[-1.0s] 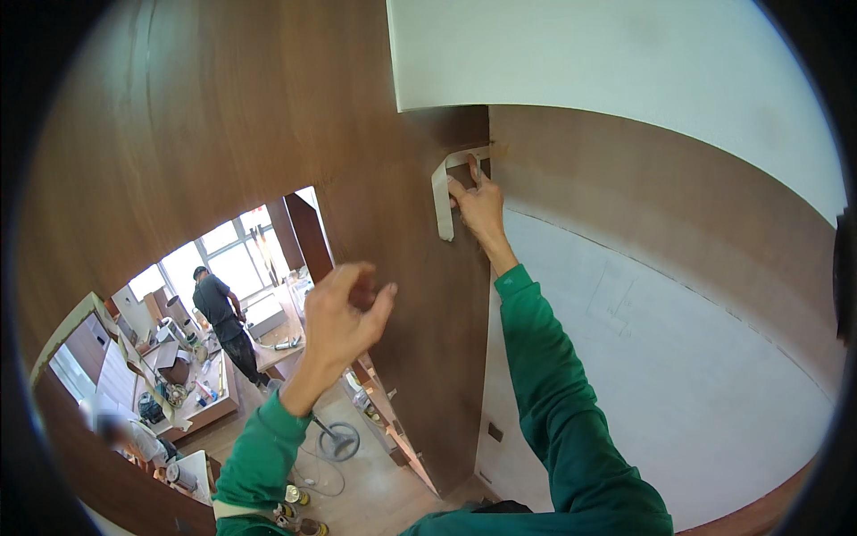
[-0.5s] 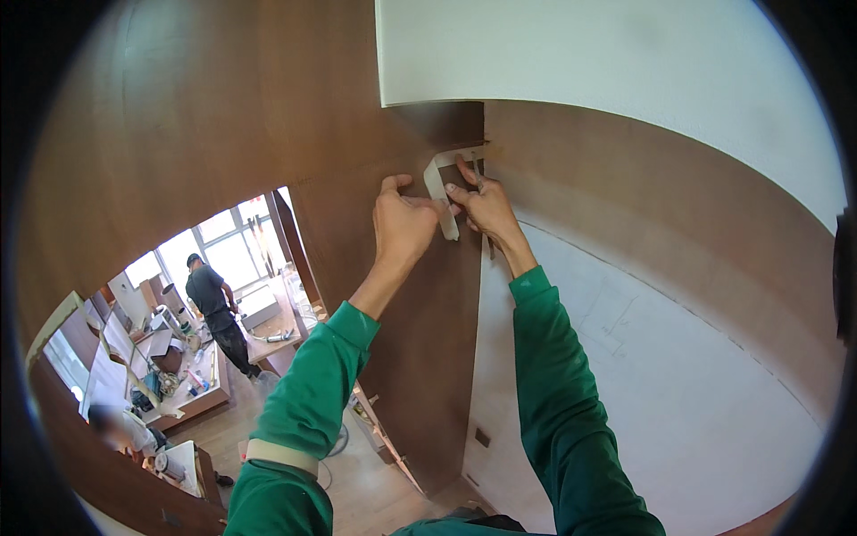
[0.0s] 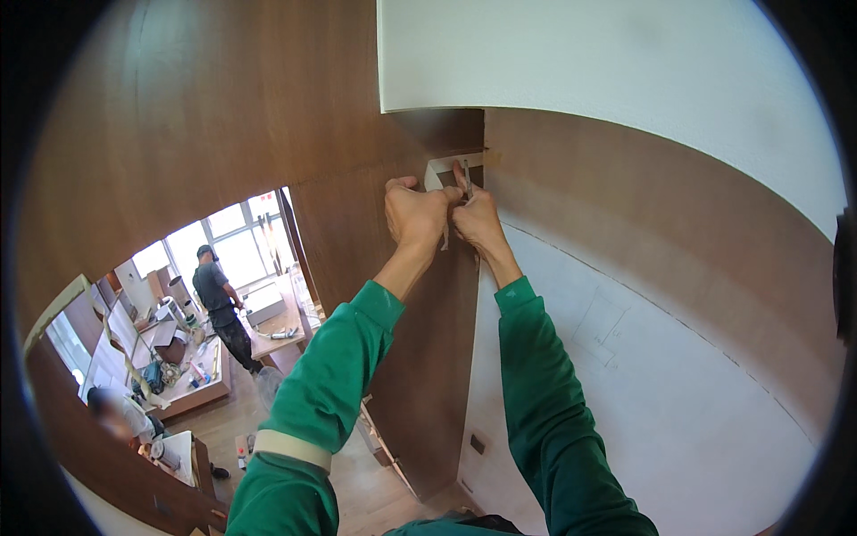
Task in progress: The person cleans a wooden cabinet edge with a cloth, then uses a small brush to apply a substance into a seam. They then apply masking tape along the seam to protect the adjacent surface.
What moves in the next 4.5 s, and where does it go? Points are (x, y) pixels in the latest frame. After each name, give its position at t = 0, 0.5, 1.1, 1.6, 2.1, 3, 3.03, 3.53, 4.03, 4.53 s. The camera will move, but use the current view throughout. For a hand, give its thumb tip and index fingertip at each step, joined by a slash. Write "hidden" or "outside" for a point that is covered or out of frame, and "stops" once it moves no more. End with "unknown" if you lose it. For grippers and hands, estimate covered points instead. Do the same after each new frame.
short strip of beige masking tape: (434, 166) (435, 165) (455, 167) (448, 166) (438, 164) (440, 173) (441, 171) (444, 167) stops
left hand: (450, 191)/(410, 183) (421, 190)/(404, 179) (439, 185)/(428, 195) (416, 177)/(404, 185) (393, 167)/(386, 178) (404, 179)/(397, 191) (404, 178)/(397, 190) (409, 176)/(398, 184) (395, 172)/(381, 185) (401, 173)/(384, 182)
right hand: (450, 209)/(456, 169) (431, 206)/(458, 166) (433, 210)/(468, 162) (445, 203)/(480, 166) (446, 200)/(475, 160) (445, 203)/(484, 166) (445, 203)/(484, 166) (449, 199)/(487, 160) (458, 191)/(486, 158) (452, 170)/(484, 157)

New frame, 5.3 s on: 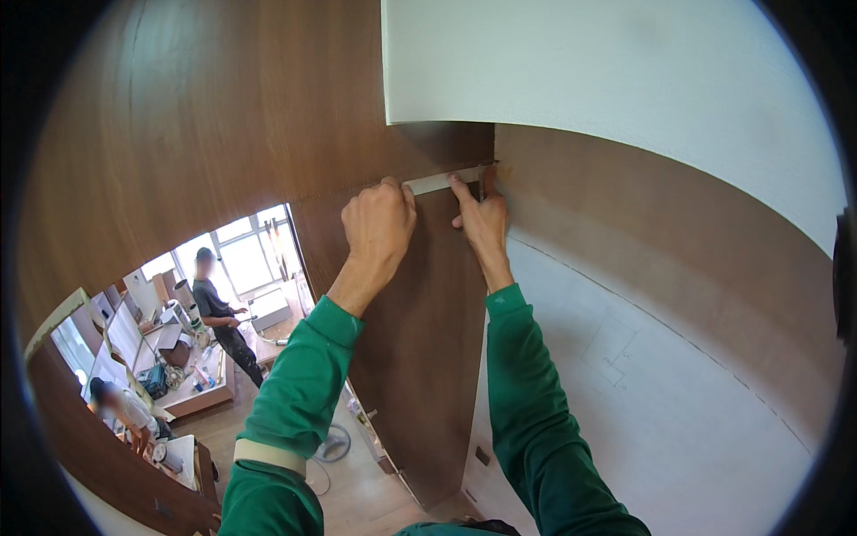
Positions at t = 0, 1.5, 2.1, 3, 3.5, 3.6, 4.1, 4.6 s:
short strip of beige masking tape: (441, 181) (438, 185) (417, 188) (431, 190) stops
small thin brush: (482, 194) hidden (494, 191) (435, 402) (412, 422) (414, 424) (424, 425) (396, 424)
long twisted strip of masking tape: (102, 330) (102, 330) (102, 330) (102, 330) (102, 330) (102, 330) (88, 360) (94, 412)
left hand: (408, 187)/(392, 197) (408, 198)/(393, 203) (398, 256)/(381, 257) (196, 497)/(180, 497) (109, 361)/(88, 351) (111, 336)/(84, 322) (91, 324)/(89, 307) (62, 329)/(59, 302)
right hand: (452, 178)/(494, 170) (448, 181)/(480, 186) (458, 178)/(481, 185) (403, 403)/(396, 392) (381, 419)/(374, 411) (383, 421)/(376, 415) (393, 417)/(390, 412) (370, 413)/(364, 405)

